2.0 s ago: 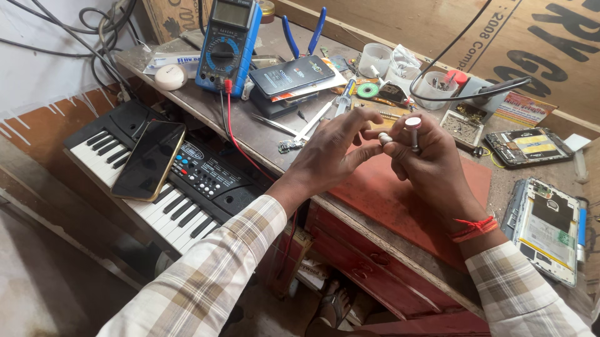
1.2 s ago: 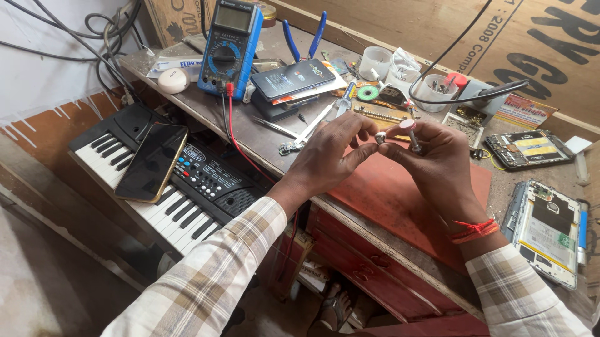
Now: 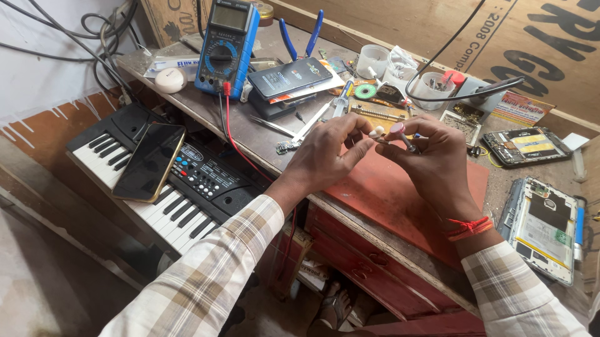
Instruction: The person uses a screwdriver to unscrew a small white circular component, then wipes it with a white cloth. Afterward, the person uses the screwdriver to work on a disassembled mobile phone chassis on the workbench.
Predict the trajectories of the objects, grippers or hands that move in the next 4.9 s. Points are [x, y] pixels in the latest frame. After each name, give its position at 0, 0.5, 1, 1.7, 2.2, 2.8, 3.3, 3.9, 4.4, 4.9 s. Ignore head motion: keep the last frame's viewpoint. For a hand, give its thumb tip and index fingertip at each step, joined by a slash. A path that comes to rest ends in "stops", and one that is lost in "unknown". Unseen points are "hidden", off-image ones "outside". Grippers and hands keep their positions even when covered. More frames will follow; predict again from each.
small white earbud: [377, 134] [370, 138] [365, 145] [375, 140] [378, 139] [373, 163] [368, 160] [369, 161] [376, 164] [375, 149]
precision screwdriver with pink cap: [406, 141] [395, 141] [394, 140] [392, 142] [396, 140] [412, 126] [422, 136] [410, 127] [417, 133] [406, 138]
left hand: [372, 141]/[367, 133] [367, 142]/[364, 131] [366, 144]/[364, 136] [369, 144]/[364, 143] [369, 140]/[366, 137] [361, 151]/[365, 144] [366, 165]/[365, 158] [367, 159]/[363, 154] [372, 170]/[365, 165] [368, 154]/[363, 149]
right hand: [381, 147]/[389, 137] [383, 146]/[387, 131] [374, 145]/[372, 139] [374, 140]/[374, 159] [385, 135]/[375, 146] [403, 123]/[398, 137] [427, 106]/[419, 115] [422, 109]/[416, 116] [429, 105]/[418, 113] [384, 151]/[378, 138]

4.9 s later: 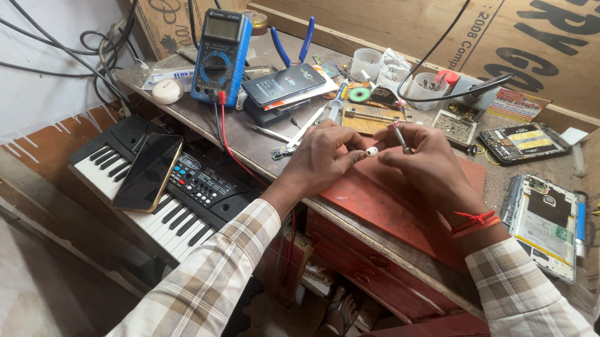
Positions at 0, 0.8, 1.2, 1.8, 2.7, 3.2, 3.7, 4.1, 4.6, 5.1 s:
small white earbud: [371, 152] [379, 141] [374, 142] [378, 136] hidden hidden hidden [369, 149] stops
precision screwdriver with pink cap: [401, 139] [403, 139] [398, 140] [398, 136] [415, 125] [419, 124] [418, 126] [397, 143] [399, 140] [410, 134]
white oval earbud charging case: [167, 92] [166, 90] [166, 90] [170, 62] [366, 148] [365, 147] [366, 147] [359, 144] [363, 144] [364, 144]
left hand: [364, 156]/[359, 152] [200, 53]/[199, 75] [192, 85]/[172, 68] [190, 64]/[163, 24] [378, 149]/[369, 138] [378, 145]/[369, 132] [364, 130]/[365, 135] [357, 122]/[360, 129] stops
right hand: [380, 153]/[374, 140] [378, 143]/[383, 141] [373, 145]/[380, 143] [378, 141]/[385, 142] [402, 120]/[398, 124] [404, 119]/[402, 123] [397, 123]/[397, 125] [374, 149]/[370, 141] [380, 141]/[383, 144] [388, 127]/[378, 132]

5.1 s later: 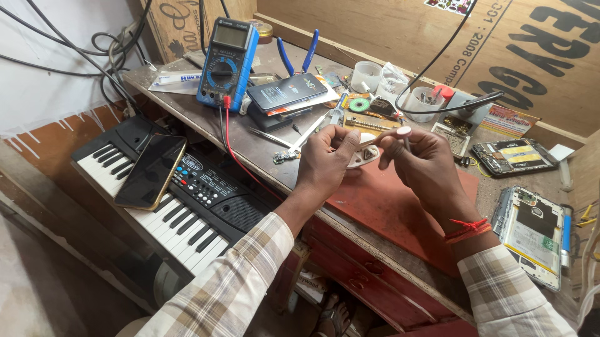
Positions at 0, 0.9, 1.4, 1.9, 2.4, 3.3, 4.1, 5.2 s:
precision screwdriver with pink cap: [407, 144] [388, 155] [385, 161] [396, 155] [400, 151] [401, 152] [405, 148] [425, 132]
white oval earbud charging case: [363, 152] [360, 154] [365, 154] [365, 154] [363, 151] [363, 149] [365, 144] [178, 86]
left hand: [358, 132]/[358, 140] [360, 132]/[358, 141] [363, 136]/[361, 145] [363, 133]/[360, 142] [355, 128]/[357, 132] [370, 161]/[372, 132] [371, 162]/[365, 129] [200, 86]/[183, 67]
right hand: [386, 137]/[377, 141] [363, 163]/[361, 150] [359, 166]/[373, 157] [380, 141]/[382, 144] [379, 163]/[378, 140] [378, 155]/[383, 142] [385, 144]/[385, 142] [424, 125]/[420, 126]

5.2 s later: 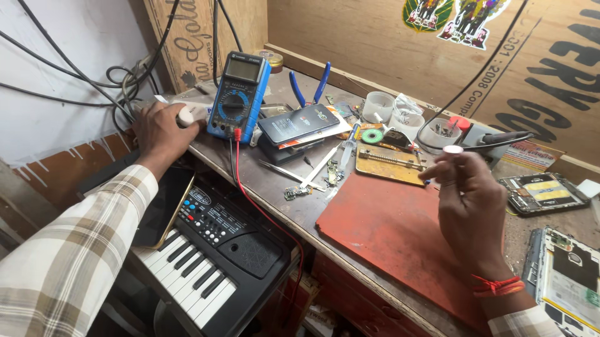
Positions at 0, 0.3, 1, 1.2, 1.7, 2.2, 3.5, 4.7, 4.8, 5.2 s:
precision screwdriver with pink cap: [443, 167] [439, 177] [426, 180] [445, 162] [436, 188] [438, 198] [440, 170] [448, 218] [443, 228] [448, 266]
left hand: [210, 116]/[194, 98] [206, 119]/[191, 91] [380, 159]/[378, 157] [437, 186]/[434, 174] [414, 186]/[409, 171] [414, 186]/[414, 172] [422, 191]/[412, 193] [409, 169]/[414, 166] [417, 198]/[431, 184] [520, 211]/[517, 188]
right hand: [442, 159]/[438, 160] [440, 162]/[440, 163] [431, 165]/[430, 163] [438, 162]/[443, 158] [444, 168]/[450, 159] [438, 169]/[438, 162] [429, 173]/[457, 142] [439, 199]/[421, 184] [438, 210]/[419, 193] [447, 253]/[414, 241]

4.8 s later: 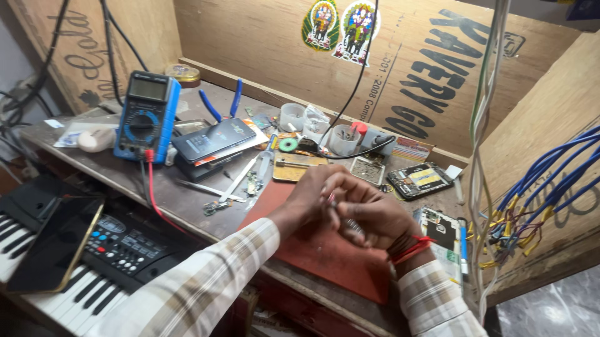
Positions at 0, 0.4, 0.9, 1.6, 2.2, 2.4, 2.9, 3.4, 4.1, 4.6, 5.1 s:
precision screwdriver with pink cap: [349, 220] [352, 252] [363, 246] [370, 241] [371, 231] [396, 230] [417, 220] [416, 211] [402, 190] [386, 191] [379, 189]
disassembled black phone chassis with yellow strips: [419, 180] [423, 179] [425, 180] [424, 177] [414, 162] [405, 167] [351, 172] [298, 183] [333, 216] [325, 216] [323, 220]
left hand: [335, 196]/[346, 182] [414, 196]/[409, 177] [420, 199]/[415, 176] [414, 198]/[417, 165] [397, 192]/[395, 162] [384, 203]/[384, 173] [339, 205]/[330, 181] [284, 214]/[276, 188] [326, 253]/[325, 200] [297, 237]/[305, 192] [346, 203]/[347, 194]
right hand: [344, 206]/[328, 193] [350, 241]/[325, 236] [359, 237]/[334, 228] [368, 228]/[345, 216] [382, 230]/[359, 218] [409, 231]/[385, 215] [425, 227]/[413, 205] [425, 216]/[411, 194] [416, 189]/[402, 170] [393, 167]/[391, 154] [378, 169]/[386, 158]

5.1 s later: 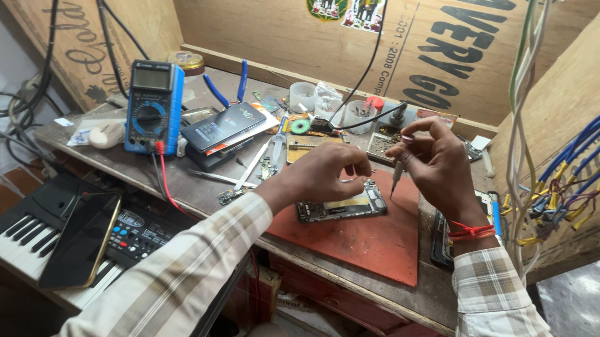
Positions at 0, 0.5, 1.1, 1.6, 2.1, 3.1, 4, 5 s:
precision screwdriver with pink cap: [399, 167] [403, 158] [409, 175] [414, 190] [412, 179] [399, 175] [398, 173] [401, 178]
disassembled black phone chassis with yellow strips: [341, 203] [342, 200] [351, 196] stops
left hand: [365, 184]/[366, 174] [351, 209]/[348, 174] [351, 217]/[355, 186] [361, 212]/[356, 194] [358, 211]/[359, 196] [359, 209]/[366, 198] stops
right hand: [397, 146]/[405, 133] [406, 142]/[423, 121] [419, 158]/[439, 146] [424, 173]/[440, 160] [409, 175]/[437, 149] [389, 173]/[414, 145] [394, 174]/[413, 144] [395, 172]/[421, 150]

